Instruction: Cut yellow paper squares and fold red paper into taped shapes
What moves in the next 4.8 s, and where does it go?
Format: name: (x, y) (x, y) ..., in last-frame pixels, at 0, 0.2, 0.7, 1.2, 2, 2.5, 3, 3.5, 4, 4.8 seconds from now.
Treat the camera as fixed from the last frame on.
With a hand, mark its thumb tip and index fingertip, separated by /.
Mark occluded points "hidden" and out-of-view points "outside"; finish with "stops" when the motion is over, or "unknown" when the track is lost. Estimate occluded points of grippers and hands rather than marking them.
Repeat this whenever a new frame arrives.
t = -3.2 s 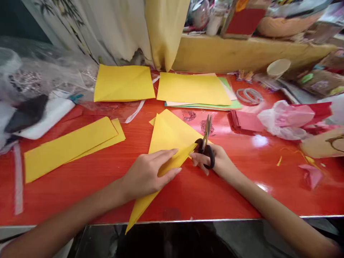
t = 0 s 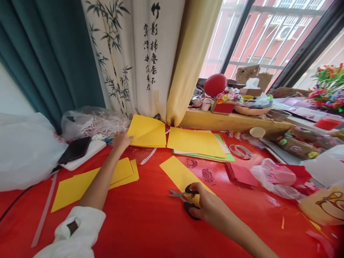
black-handled scissors: (184, 199) (172, 197) stops
creased yellow paper square: (145, 128) (146, 128) (142, 125) (180, 122) (181, 145) (181, 145) (183, 149) (182, 150) (183, 149) (187, 127)
stack of yellow paper squares: (153, 140) (153, 140) (146, 132) (185, 126) (181, 146) (182, 145) (184, 149) (183, 151) (185, 149) (188, 128)
left hand: (132, 134)/(128, 132) (134, 134)/(131, 132) (127, 122)/(125, 120) (156, 128)/(156, 117) (166, 128)/(166, 124) (165, 125)/(166, 123) (165, 123)/(163, 117) (165, 124)/(164, 121) (162, 123)/(161, 120) (167, 125)/(166, 121)
right hand: (192, 206)/(189, 192) (182, 201)/(177, 196) (177, 140)/(175, 141) (200, 127)/(198, 121) (204, 128)/(199, 127) (204, 131)/(200, 127) (210, 127)/(209, 115) (210, 128)/(209, 115) (214, 124)/(203, 127) (210, 126)/(204, 124)

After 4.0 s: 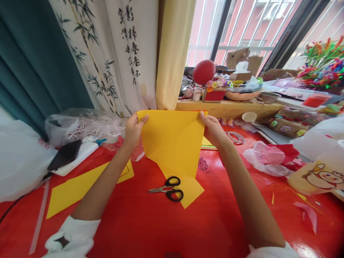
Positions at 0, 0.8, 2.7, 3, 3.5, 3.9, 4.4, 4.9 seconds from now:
black-handled scissors: (167, 189) (167, 189) (167, 189) (158, 199) (180, 233) (175, 219) stops
creased yellow paper square: (173, 141) (175, 119) hidden (136, 130) stops
stack of yellow paper squares: (173, 141) (175, 119) hidden (136, 132) stops
yellow paper strip: (187, 188) (187, 188) (187, 188) (187, 188) (178, 179) (89, 169) (92, 179) (101, 187)
bunch of yellow paper strips: (86, 186) (86, 186) (86, 186) (86, 186) (86, 186) (86, 186) (86, 186) (88, 199)
right hand: (200, 113)/(191, 117) (197, 115)/(192, 114) (171, 198)/(165, 183) (163, 203)/(159, 195) (160, 209)/(157, 207) (157, 185)/(161, 183) (152, 190)/(157, 189) (145, 182)/(150, 179)

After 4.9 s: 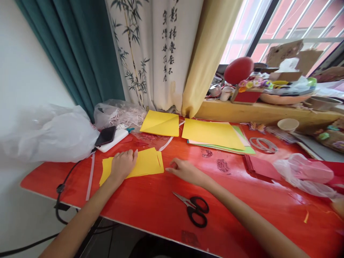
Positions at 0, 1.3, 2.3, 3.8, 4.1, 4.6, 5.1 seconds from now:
yellow paper strip: (137, 163) (168, 158) (171, 162) (173, 147) stops
bunch of yellow paper strips: (140, 166) (187, 149) (169, 170) (173, 147) stops
left hand: (137, 152)/(132, 157) (164, 154)/(161, 146) (161, 149)/(161, 144) (157, 144)/(155, 134) (161, 147)/(162, 141) (159, 145)/(156, 133) (161, 148)/(161, 143)
right hand: (168, 169)/(171, 168) (200, 141)/(197, 146) (190, 145)/(186, 146) (191, 149)/(193, 143) (192, 149)/(192, 144) (192, 150)/(194, 144) (194, 149)/(196, 142)

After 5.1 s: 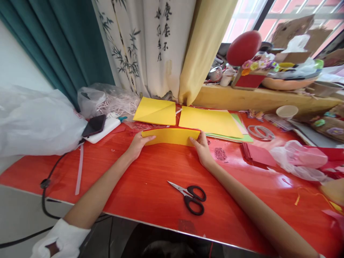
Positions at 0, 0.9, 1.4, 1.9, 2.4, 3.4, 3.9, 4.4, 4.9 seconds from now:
yellow paper strip: (170, 137) (170, 136) (167, 135) (166, 135) (150, 146) (120, 152) (116, 151) stops
bunch of yellow paper strips: (170, 137) (170, 136) (167, 135) (166, 135) (150, 146) (120, 152) (116, 151) stops
left hand: (156, 137)/(156, 133) (157, 137)/(157, 131) (152, 131)/(152, 128) (152, 131)/(150, 133) (120, 127)/(125, 123) (191, 195)/(194, 192) (183, 132)/(185, 128) (188, 128)/(189, 123) (185, 124)/(185, 119)
right hand: (191, 138)/(194, 131) (192, 137)/(191, 131) (190, 138)/(189, 132) (189, 137)/(186, 137) (173, 145)/(172, 146) (140, 147)/(137, 148) (179, 174)/(174, 169) (168, 211)/(161, 182) (168, 208)/(161, 182)

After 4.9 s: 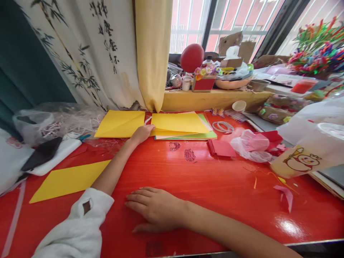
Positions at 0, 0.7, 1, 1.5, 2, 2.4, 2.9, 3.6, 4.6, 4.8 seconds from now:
full yellow paper sheet: (179, 123) (178, 120) (178, 114) (184, 126) (182, 127) (182, 127) (182, 127) (182, 127) (182, 127) (182, 124)
full yellow paper sheet: hidden hidden hidden hidden hidden hidden hidden hidden (180, 147) (182, 140)
left hand: (156, 132)/(156, 127) (156, 124)/(154, 120) (155, 122)/(154, 121) (176, 140)/(176, 140) (177, 147)/(183, 148) (177, 148)/(181, 148) (178, 147)/(180, 148) (177, 148)/(180, 148) (180, 146)/(181, 147) (177, 134)/(176, 136)
right hand: (131, 235)/(125, 205) (134, 217)/(132, 187) (135, 214)/(133, 185) (183, 138)/(176, 140) (181, 140)/(177, 143) (183, 143)/(178, 144) (183, 143)/(178, 144) (182, 144)/(178, 145) (181, 148)/(179, 144) (182, 148)/(179, 143)

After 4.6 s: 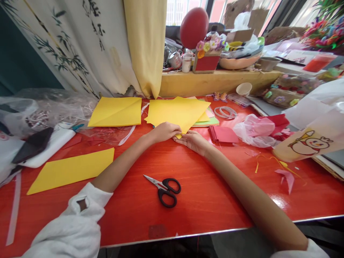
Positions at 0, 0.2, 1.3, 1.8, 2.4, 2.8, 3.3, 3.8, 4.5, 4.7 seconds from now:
black-handled scissors: (163, 188) (163, 188) (163, 188) (163, 188) (163, 188) (163, 188) (163, 188) (153, 174) hidden hidden
full yellow paper sheet: (182, 113) (182, 110) (133, 69) hidden (183, 185) (231, 198) (234, 199) (237, 199) (213, 196) (190, 197)
full yellow paper sheet: (180, 135) (182, 127) (159, 118) (165, 116) (176, 111) (179, 110) stops
left hand: (180, 133)/(181, 135) (177, 120)/(176, 122) (94, 14)/(102, 22) unknown
right hand: (181, 136)/(178, 131) (182, 135)/(178, 130) (163, 122)/(160, 122) (184, 129)/(170, 134) (211, 177)/(206, 174) (261, 192)/(258, 190) unknown

